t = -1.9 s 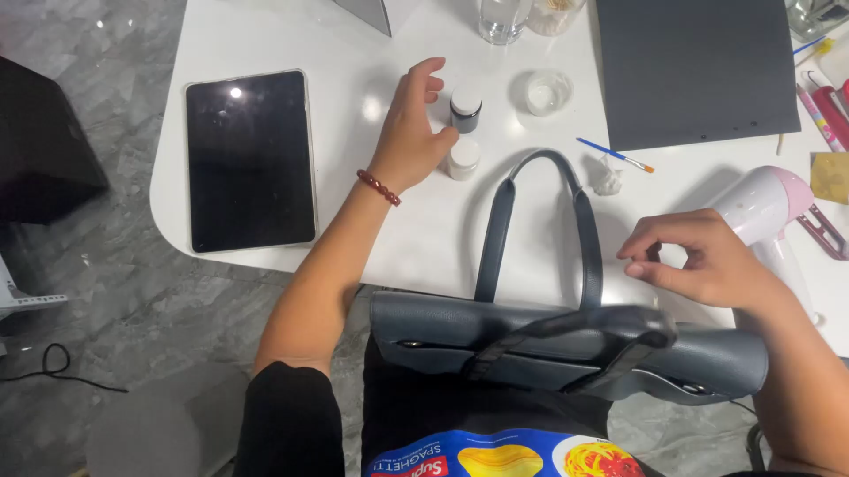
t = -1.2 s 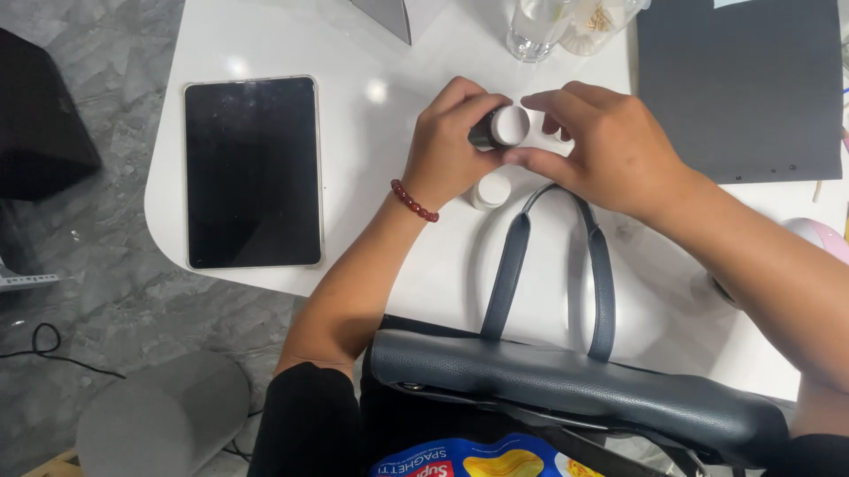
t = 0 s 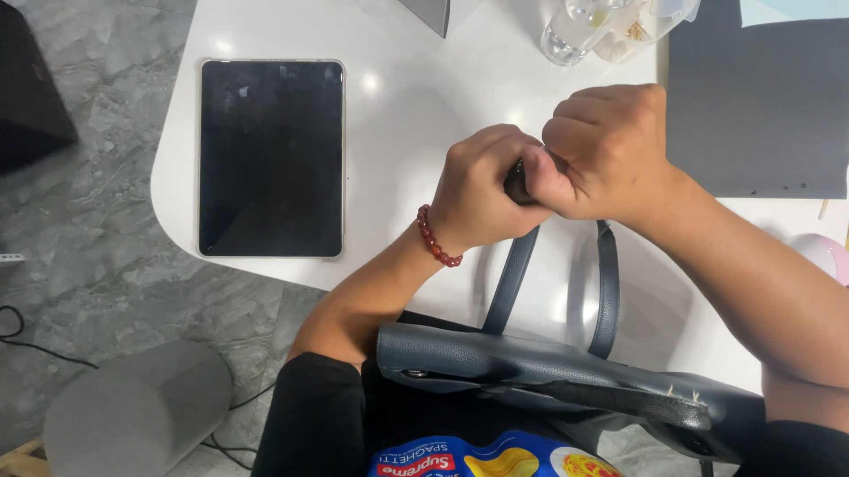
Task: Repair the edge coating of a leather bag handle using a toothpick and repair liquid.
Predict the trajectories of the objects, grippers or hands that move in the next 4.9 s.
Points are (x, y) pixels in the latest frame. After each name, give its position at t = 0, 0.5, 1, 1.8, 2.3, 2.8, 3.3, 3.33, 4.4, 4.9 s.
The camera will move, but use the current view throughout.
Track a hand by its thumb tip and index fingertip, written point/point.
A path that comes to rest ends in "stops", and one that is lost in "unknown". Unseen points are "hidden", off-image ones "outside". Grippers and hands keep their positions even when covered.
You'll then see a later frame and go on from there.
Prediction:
small glass jar of dark liquid: (519, 184) (504, 202) (508, 187) (526, 189) (523, 201) (614, 431) (570, 337) (557, 291) (497, 111) (497, 111)
white jar cap: (532, 172) (527, 197) (529, 176) (570, 168) (618, 167) (644, 167) (639, 168) (632, 167) (551, 119) (551, 119)
dark gray leather handbag: (564, 382) (564, 382) (564, 382) (564, 382) (564, 382) (564, 382) (564, 382) (564, 382) (564, 382) (556, 433)
left hand: (555, 178)/(532, 166) (530, 243)/(538, 218) (532, 227)/(538, 207) (546, 226)/(544, 193) (555, 229)/(556, 191) (633, 469)/(655, 397) (632, 371)/(617, 307) (616, 325)/(603, 261) (483, 204)/(469, 184) (531, 296)/(531, 265)
right hand: (525, 148)/(583, 159) (505, 234)/(562, 189) (542, 200)/(535, 123) (586, 189)/(558, 152) (626, 202)/(627, 135) (636, 191)/(657, 144) (626, 189)/(662, 139) (617, 188)/(650, 134) (710, 245)/(706, 232) (711, 308)/(712, 291)

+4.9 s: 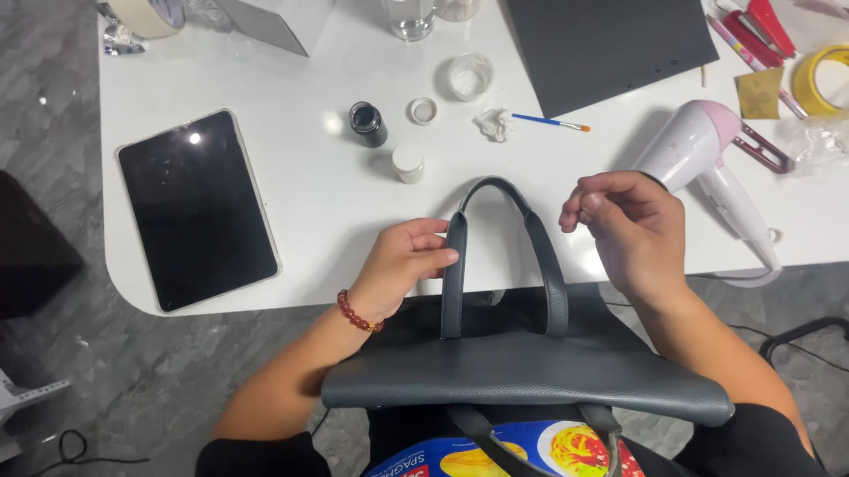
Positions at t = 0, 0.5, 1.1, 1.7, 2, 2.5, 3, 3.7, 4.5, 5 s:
dark gray leather handbag: (524, 368) (520, 373) (555, 381) (564, 341) (568, 337) (573, 336) (577, 337) (540, 346) stops
small blue paintbrush: (550, 122) (550, 122) (550, 122) (550, 122) (550, 122) (550, 122) (550, 122) (550, 122) (536, 108) (568, 100)
crumpled white tissue: (494, 125) (494, 125) (494, 125) (494, 125) (494, 125) (494, 125) (494, 125) (494, 125) (494, 125) (514, 109)
wooden cotton swab: (703, 76) (703, 76) (703, 76) (724, 34) (735, 12) (727, 42) (732, 45) (730, 64) stops
left hand: (452, 251)/(453, 225) (463, 251)/(471, 229) (457, 242)/(464, 225) (457, 240)/(461, 220) (453, 236)/(457, 216) (453, 237)/(455, 216) (458, 237)/(460, 217) (468, 236)/(467, 220) (473, 169)/(470, 153) (502, 116)/(505, 106)
right hand: (591, 202)/(585, 187) (638, 231)/(642, 241) (730, 202)/(737, 196) (669, 71)/(677, 55) (743, 33)/(747, 12) (731, 55)/(732, 45) (735, 53)/(738, 45) (594, 98)/(601, 79) (547, 118)/(549, 109) (578, 115)/(573, 99)

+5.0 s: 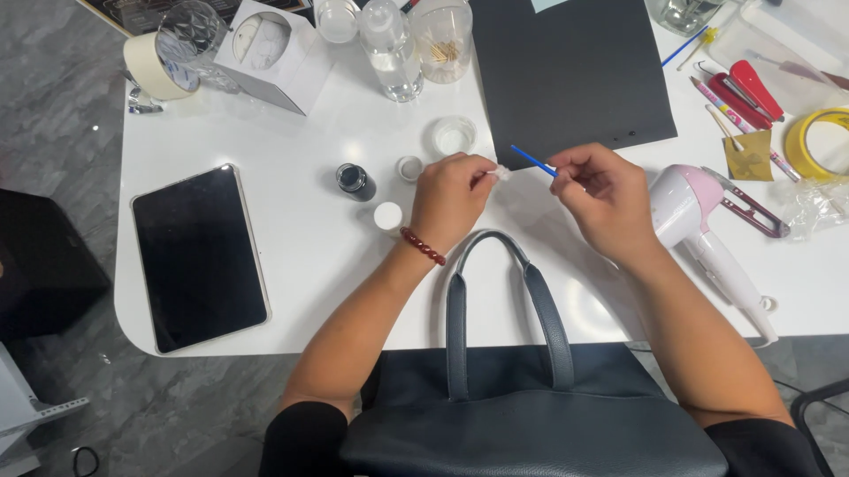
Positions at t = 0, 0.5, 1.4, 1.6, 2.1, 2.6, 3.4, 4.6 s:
small blue paintbrush: (548, 168) (536, 196) (550, 218) (548, 222) (543, 200) (525, 178) (505, 187) (505, 187)
crumpled white tissue: (499, 174) (506, 193) (445, 185) (482, 199) (468, 182) (421, 94) (390, 145) (390, 145)
wooden cotton swab: (723, 127) (723, 127) (723, 127) (723, 127) (723, 127) (723, 127) (645, 101) (525, 212)
left hand: (488, 179)/(490, 170) (497, 200)/(501, 173) (440, 181)/(442, 177) (469, 197)/(460, 187) (480, 193)/(468, 176) (420, 104)/(420, 87) (489, 176)/(486, 160) (508, 214)/(507, 208)
right hand: (559, 182)/(553, 167) (546, 198)/(536, 194) (555, 219)/(554, 219) (551, 223)/(549, 224) (545, 203)/(548, 196) (533, 185)/(537, 178) (646, 117)/(643, 111) (522, 210)/(547, 224)

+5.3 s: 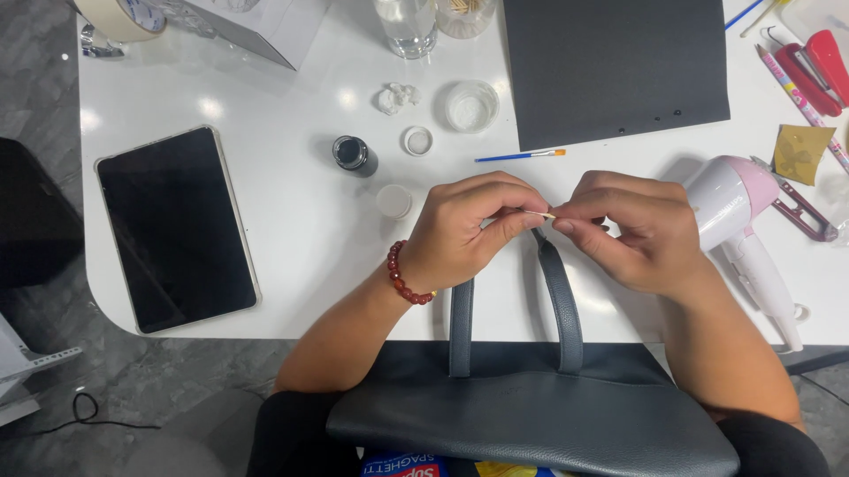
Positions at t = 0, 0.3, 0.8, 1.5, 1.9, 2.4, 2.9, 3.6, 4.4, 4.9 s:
small glass jar of dark liquid: (354, 155) (354, 155) (354, 155) (354, 155) (391, 171) (431, 192) stops
wooden cotton swab: (557, 217) (561, 225) (572, 211) (558, 173) (508, 180) (450, 178) (446, 183) (443, 184) (438, 187) (445, 185)
left hand: (538, 218)/(539, 207) (538, 222)/(542, 214) (491, 158)/(491, 147) (312, 120)/(316, 84) (409, 194)/(397, 158) (392, 202)/(379, 164) (442, 307)/(444, 300) (453, 311)/(459, 298) (451, 315)/(454, 302) (450, 314)/(452, 303)
right hand: (561, 224)/(563, 219) (566, 228)/(565, 225) (565, 219)/(564, 209) (570, 180)/(570, 176) (527, 183)/(523, 176) (464, 182)/(459, 172) (465, 185)/(460, 178) (463, 192)/(455, 182) (465, 191)/(457, 188) (467, 183)/(464, 180)

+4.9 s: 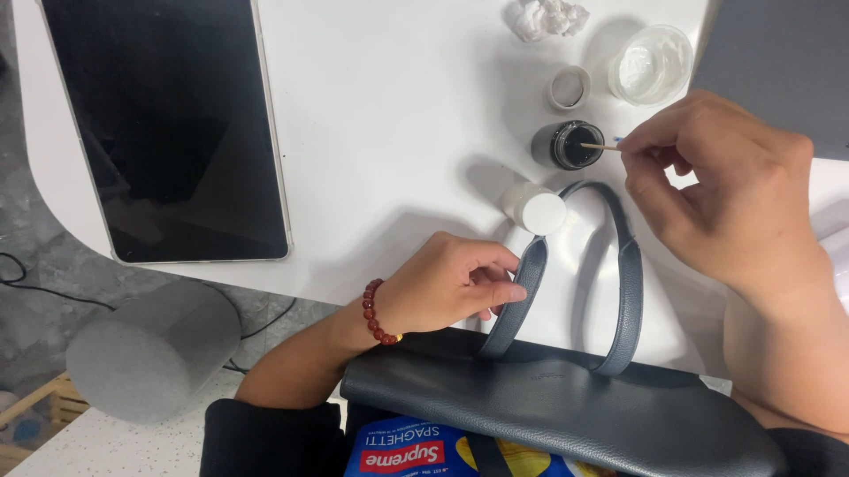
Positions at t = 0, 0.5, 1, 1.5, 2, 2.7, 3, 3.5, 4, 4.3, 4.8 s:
dark gray leather handbag: (549, 400) (548, 400) (548, 400) (547, 400) (546, 404) (533, 450) (528, 472) stops
wooden cotton swab: (612, 147) (612, 148) (610, 148) (608, 152) (640, 157) (646, 422) (611, 437) (563, 399) (554, 397) (556, 391) (559, 388)
left hand: (518, 297)/(516, 279) (516, 294)/(513, 282) (515, 294)/(510, 280) (514, 295)/(511, 281) (509, 293)/(517, 280) (508, 321)/(516, 323) (508, 348)/(512, 355) (506, 353)/(518, 365) (505, 355)/(520, 361) (506, 356)/(516, 368) (508, 356)/(518, 368)
right hand: (635, 150)/(641, 147) (634, 149)/(635, 144) (635, 151)/(626, 137) (624, 152)/(628, 145) (655, 159)/(663, 159) (656, 427)/(672, 417) (622, 443)/(636, 438) (575, 396)/(580, 387) (564, 397)/(575, 386) (569, 394)/(580, 381) (572, 392)/(583, 378)

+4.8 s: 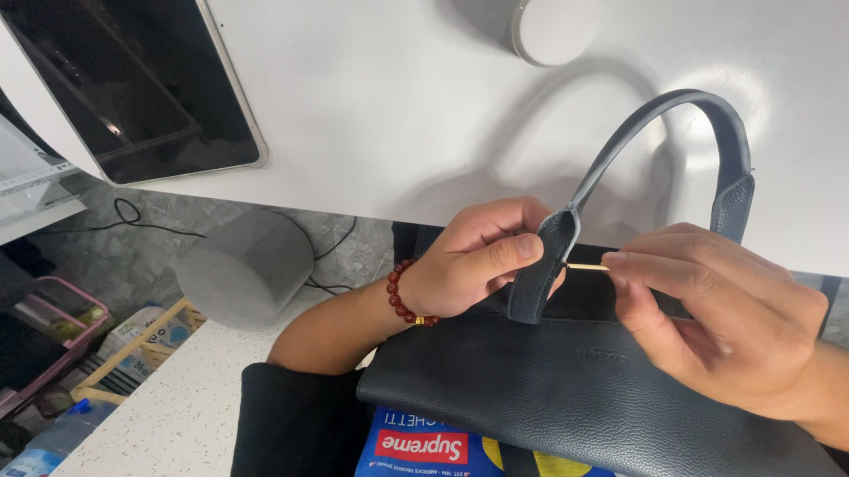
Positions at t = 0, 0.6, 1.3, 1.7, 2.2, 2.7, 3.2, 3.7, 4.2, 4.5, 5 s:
wooden cotton swab: (593, 268) (595, 263) (597, 273) (606, 261) (607, 261) (616, 265) (609, 271) (606, 269) (610, 265) (615, 266) (625, 264)
left hand: (533, 241)/(551, 259) (532, 244)/(553, 259) (532, 251)/(554, 264) (531, 256)/(556, 267) (531, 258)/(555, 274) (536, 261)/(556, 275) (535, 264)/(552, 278) (531, 264)/(553, 278) (532, 266)/(553, 281) (541, 275)/(549, 292) (534, 248)/(557, 262)
right hand: (611, 272)/(622, 252) (614, 265)/(625, 249) (615, 275)/(627, 255) (630, 262)/(638, 251) (628, 262)/(637, 249) (632, 266)/(647, 248) (624, 277)/(644, 258) (623, 268)/(639, 255) (628, 265)/(643, 250) (635, 268)/(648, 251) (648, 262)/(658, 244)

